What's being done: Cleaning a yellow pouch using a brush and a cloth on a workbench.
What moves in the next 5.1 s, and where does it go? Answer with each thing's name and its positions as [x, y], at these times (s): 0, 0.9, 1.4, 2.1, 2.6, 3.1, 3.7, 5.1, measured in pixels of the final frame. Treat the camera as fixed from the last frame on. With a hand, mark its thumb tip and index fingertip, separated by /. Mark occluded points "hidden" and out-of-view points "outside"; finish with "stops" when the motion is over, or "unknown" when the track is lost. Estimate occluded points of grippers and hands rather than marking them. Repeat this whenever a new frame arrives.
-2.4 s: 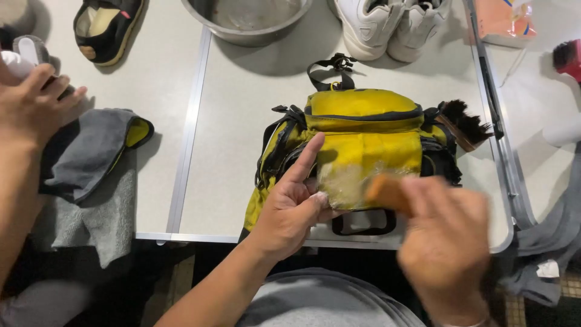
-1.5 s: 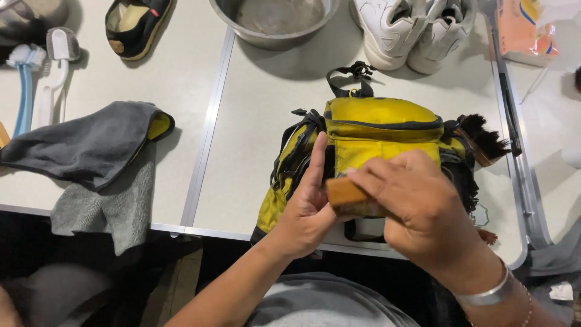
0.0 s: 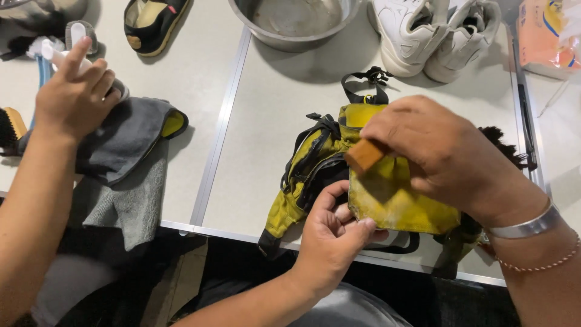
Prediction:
yellow and black pouch: [377, 177] [381, 169] [380, 167] [386, 170] [390, 170] [393, 171] [390, 172] [396, 172]
wooden scrub brush: [370, 154] [363, 177] [388, 194] [406, 197] [387, 219] [420, 211] [449, 201] [396, 208]
left hand: [371, 221]/[358, 189] [377, 222]/[379, 191] [377, 222]/[373, 173] [371, 216]/[382, 203] [364, 227]/[375, 200] [371, 225]/[386, 193] [369, 226]/[384, 196] [343, 175]/[396, 190]
right hand: [383, 163]/[366, 141] [396, 170]/[349, 160] [425, 199]/[383, 192] [467, 215]/[409, 176] [430, 238]/[397, 205] [453, 223]/[442, 199] [483, 224]/[472, 193] [402, 221]/[391, 198]

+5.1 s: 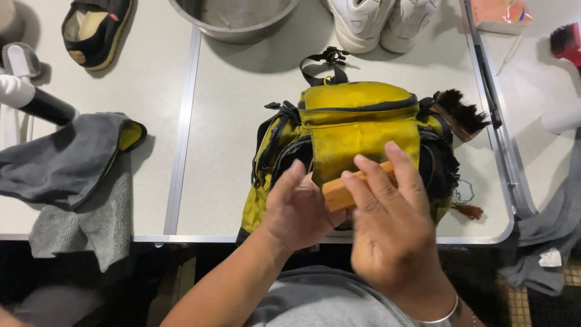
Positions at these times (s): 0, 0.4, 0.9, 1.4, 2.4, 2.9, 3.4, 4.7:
wooden scrub brush: [354, 186] [408, 173] [357, 196] [420, 181] [385, 185] [423, 152] [359, 158] [321, 159]
left hand: [302, 161]/[358, 168] [348, 144]/[379, 155] [345, 155]/[349, 182] [346, 167]/[381, 158] [341, 165]/[370, 174] [343, 208]/[382, 167] [335, 205]/[343, 184] [332, 215]/[342, 200]
right hand: [361, 198]/[348, 176] [390, 182]/[414, 151] [323, 222]/[344, 186] [406, 192]/[433, 160] [366, 197]/[382, 170] [409, 160]/[428, 132] [335, 175]/[341, 142] [298, 179]/[308, 143]

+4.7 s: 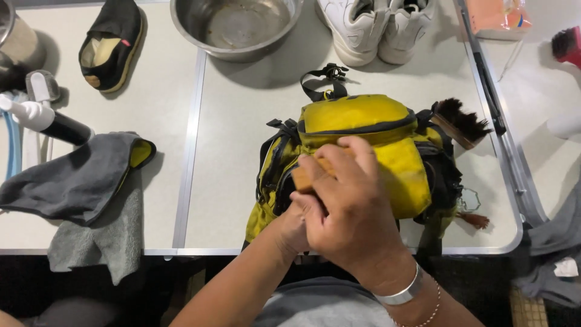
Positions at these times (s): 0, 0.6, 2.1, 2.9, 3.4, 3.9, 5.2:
yellow and black pouch: [359, 162] [360, 160] [347, 162] [343, 164] [344, 160] [346, 162] [355, 168]
wooden scrub brush: [318, 173] [323, 169] [341, 160] [327, 174] [329, 204] [359, 184] [461, 125]
left hand: [335, 225]/[343, 211] [336, 226]/[335, 211] [343, 230]/[378, 195] [344, 225]/[377, 187] [319, 192]/[371, 191] [322, 186]/[375, 188] [331, 194]/[363, 171]
right hand: [297, 193]/[304, 159] [303, 187]/[309, 158] [357, 167]/[334, 141] [357, 175]/[320, 166] [364, 208]/[331, 190] [406, 193]/[370, 168] [523, 127]/[537, 122]

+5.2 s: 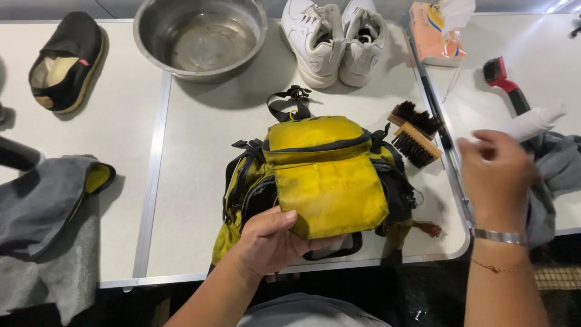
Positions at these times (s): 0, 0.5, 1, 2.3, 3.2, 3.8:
yellow and black pouch: [320, 186] [314, 184] [314, 187] [311, 184] [310, 162] [303, 181]
grey cloth with white tag: [549, 177] [529, 228] [420, 231] [356, 199] [338, 205] [345, 203]
left hand: [297, 213]/[327, 188] [291, 219]/[329, 188] [278, 191]/[323, 177] [275, 206]/[326, 196] [261, 215]/[301, 211] [281, 211]/[276, 164]
right hand: [465, 143]/[476, 138] [545, 191]/[545, 208] [382, 230]/[399, 193] [349, 203]/[352, 194] [291, 238]/[278, 206] [351, 188]/[352, 161]

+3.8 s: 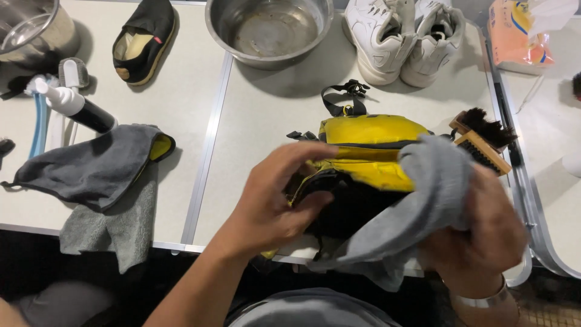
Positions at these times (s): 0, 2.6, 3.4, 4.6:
yellow and black pouch: [363, 177] [384, 186] [373, 181] [373, 185]
grey cloth with white tag: [418, 204] outside stops
left hand: [335, 204]/[339, 156] [350, 135]/[344, 135] [343, 127]/[341, 131] [344, 146]/[331, 159]

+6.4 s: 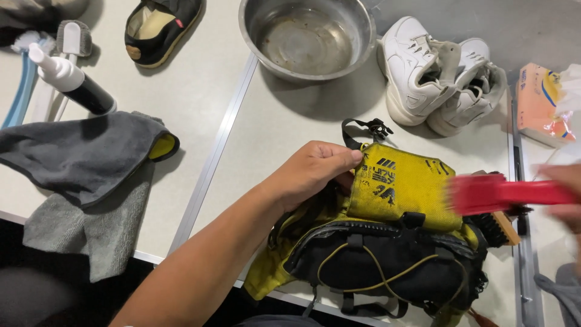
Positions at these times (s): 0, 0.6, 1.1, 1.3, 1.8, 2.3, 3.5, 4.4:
yellow and black pouch: [386, 232] [383, 238] [384, 236] [383, 237] [389, 237] [389, 240] [400, 238] [377, 235]
wooden scrub brush: [497, 227] [497, 227] [497, 227] [497, 227] [497, 227] [497, 227] [493, 218] [435, 188]
red-handled brush: [508, 193] [406, 167] [393, 188] [387, 202] [409, 170] outside [505, 144] [505, 144]
left hand: [362, 156]/[352, 179] [363, 158]/[370, 179] [365, 161]/[365, 180] [365, 161]/[363, 180] [364, 163]/[375, 177] [374, 207]/[358, 195] [364, 179]/[353, 195] [365, 178]/[374, 161]
right hand: [540, 205]/[539, 168] [431, 175]/[419, 154] [428, 179]/[411, 170] [426, 198]/[398, 181] [432, 155]/[435, 154] outside [496, 235]/[514, 224] [424, 205]/[450, 153]

